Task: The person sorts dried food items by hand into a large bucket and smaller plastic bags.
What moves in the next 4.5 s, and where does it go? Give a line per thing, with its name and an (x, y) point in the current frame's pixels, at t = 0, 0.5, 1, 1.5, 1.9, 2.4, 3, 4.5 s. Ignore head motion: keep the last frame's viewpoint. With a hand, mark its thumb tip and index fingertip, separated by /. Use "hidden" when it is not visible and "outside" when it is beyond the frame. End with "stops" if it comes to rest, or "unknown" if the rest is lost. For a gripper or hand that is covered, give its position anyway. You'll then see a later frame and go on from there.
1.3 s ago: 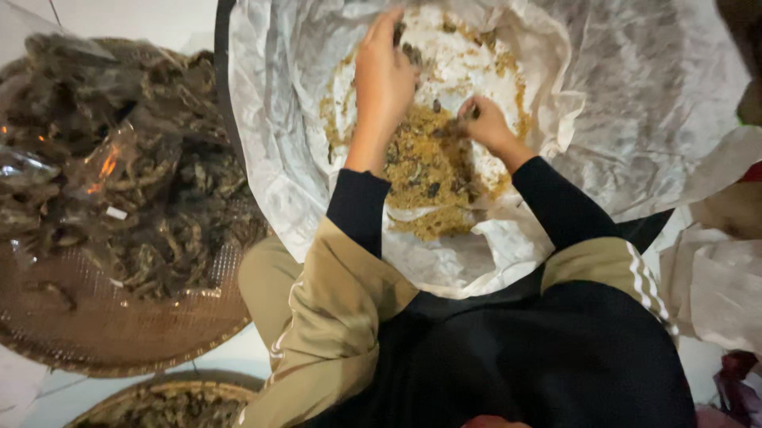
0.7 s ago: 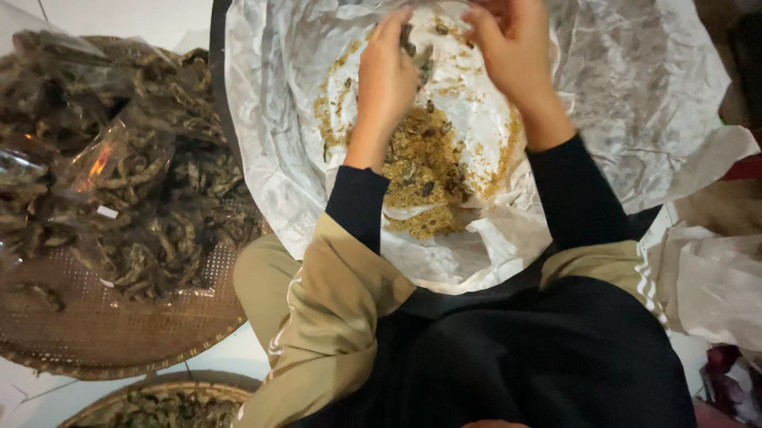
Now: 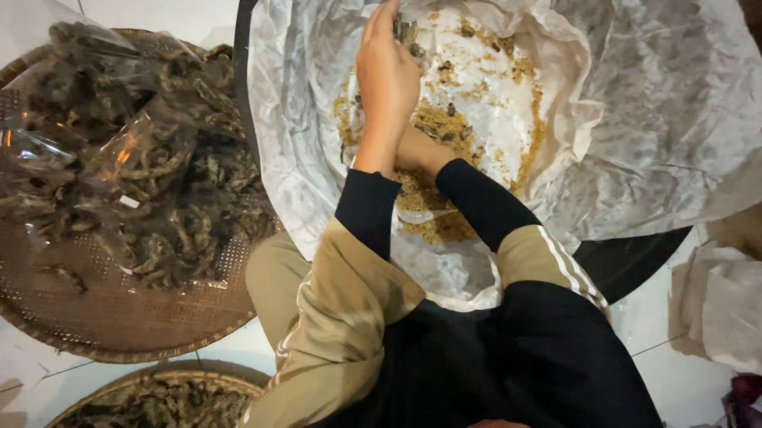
small clear plastic bag of dried food: (411, 43) (411, 40) (435, 59) (467, 86) (481, 112) (487, 114) (482, 121) (392, 59)
left hand: (391, 45)/(391, 1) (395, 45)/outside (410, 61)/(425, 17) (450, 77)/(476, 42) (452, 87)/(472, 55) (459, 88)/(487, 45) (453, 88)/(479, 36) (347, 42)/(362, 36)
right hand: (380, 159)/(368, 136) (413, 141)/(411, 122) (450, 12)/(443, 16) (503, 80)/(508, 73) (512, 124)/(508, 119) (512, 114)/(510, 113) (520, 108)/(515, 106) (433, 105)/(437, 93)

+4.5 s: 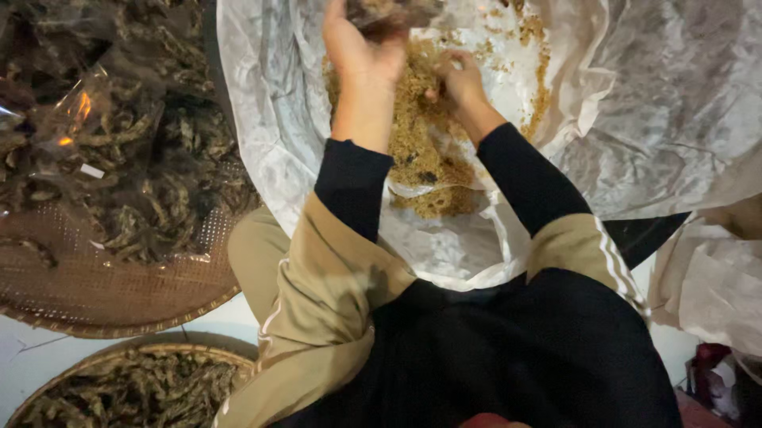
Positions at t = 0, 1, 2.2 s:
small clear plastic bag of dried food: (391, 12) outside outside
right hand: (435, 68)/(440, 54) (419, 102)/(409, 62) (444, 105)/(442, 99)

